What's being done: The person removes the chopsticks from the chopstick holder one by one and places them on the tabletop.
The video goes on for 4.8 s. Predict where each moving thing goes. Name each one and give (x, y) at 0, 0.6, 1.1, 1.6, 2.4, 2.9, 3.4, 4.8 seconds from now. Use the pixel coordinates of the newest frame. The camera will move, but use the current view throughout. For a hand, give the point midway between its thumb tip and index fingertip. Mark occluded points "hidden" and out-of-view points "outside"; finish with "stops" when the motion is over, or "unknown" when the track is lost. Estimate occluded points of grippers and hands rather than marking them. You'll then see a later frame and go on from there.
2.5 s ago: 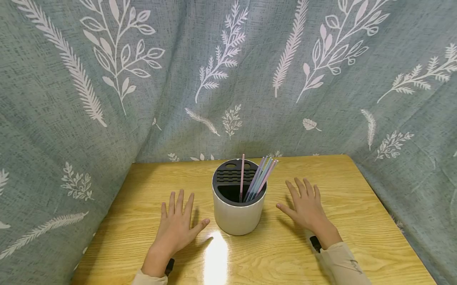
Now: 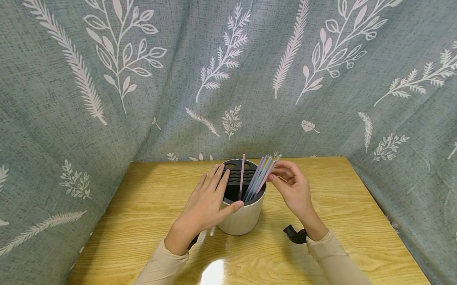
light green chopstick: hidden (292, 144) (285, 172) (278, 199) stops
purple chopstick: hidden (268, 178) (268, 178) (268, 178) (268, 178) (268, 179) (269, 178) (284, 190)
right hand: (266, 171) (297, 133) (282, 151) (268, 174) (270, 172) (269, 174) (264, 174) (279, 166)

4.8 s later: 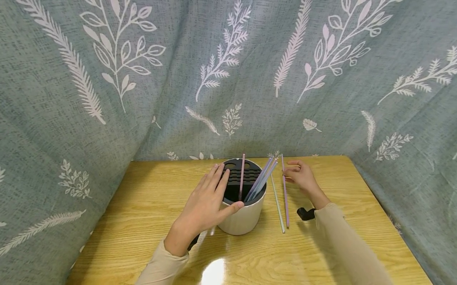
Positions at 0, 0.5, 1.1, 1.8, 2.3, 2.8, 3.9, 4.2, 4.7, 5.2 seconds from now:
purple chopstick: (285, 192) (279, 200) (278, 204) stops
light blue chopstick: hidden hidden hidden (262, 183) (263, 182) (281, 162) (283, 191) (281, 197) stops
right hand: (280, 166) (271, 175) (270, 171) (263, 176) (262, 174) (288, 145) (277, 169) (273, 173) (273, 174) (271, 166)

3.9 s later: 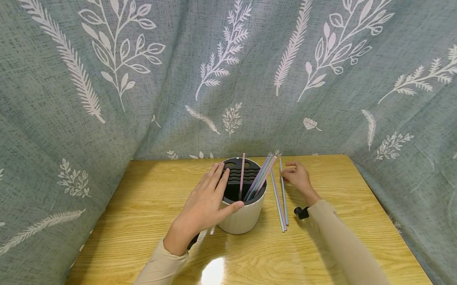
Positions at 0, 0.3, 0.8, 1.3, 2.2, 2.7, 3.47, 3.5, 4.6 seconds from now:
light blue chopstick: (283, 191) (282, 196) (280, 199) stops
pink chopstick: hidden hidden hidden (265, 177) (268, 174) (292, 149) (291, 179) (290, 181) (282, 199)
right hand: (277, 168) (273, 173) (273, 173) (271, 165) (266, 167) (299, 137) (287, 157) (286, 159) (274, 169)

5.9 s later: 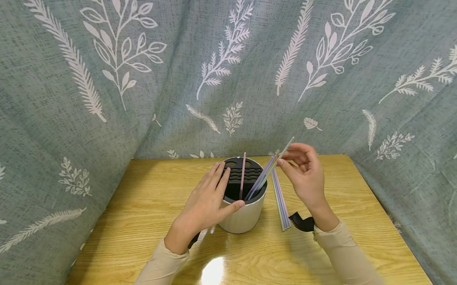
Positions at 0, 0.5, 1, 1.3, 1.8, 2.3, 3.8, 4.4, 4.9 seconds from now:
light green chopstick: (274, 165) (310, 152) (293, 184) (288, 190) (285, 197) stops
light blue chopstick: hidden hidden hidden hidden (265, 179) (265, 179) (286, 161) (302, 170) (289, 189)
right hand: (277, 155) (316, 133) (290, 159) (281, 166) (276, 171) (273, 162) (296, 144) (304, 143) (282, 163)

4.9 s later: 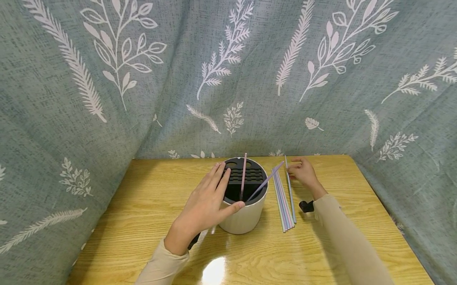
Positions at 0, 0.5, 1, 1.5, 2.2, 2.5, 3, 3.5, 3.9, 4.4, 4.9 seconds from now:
purple chopstick: (266, 181) (266, 181) (266, 181) (265, 183) (287, 158) (304, 153) (299, 184) (290, 194) stops
right hand: (283, 163) (277, 171) (277, 163) (266, 175) (298, 141) (313, 131) (293, 158) (280, 169) (280, 167) (259, 160) (238, 170)

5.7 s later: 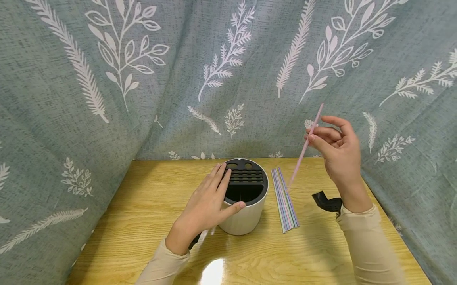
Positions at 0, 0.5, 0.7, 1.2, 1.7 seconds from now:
pink chopstick: (305, 147) (298, 179) (294, 185) (292, 195) (291, 196)
right hand: (309, 129) (294, 156) (288, 164) (281, 173) (282, 172)

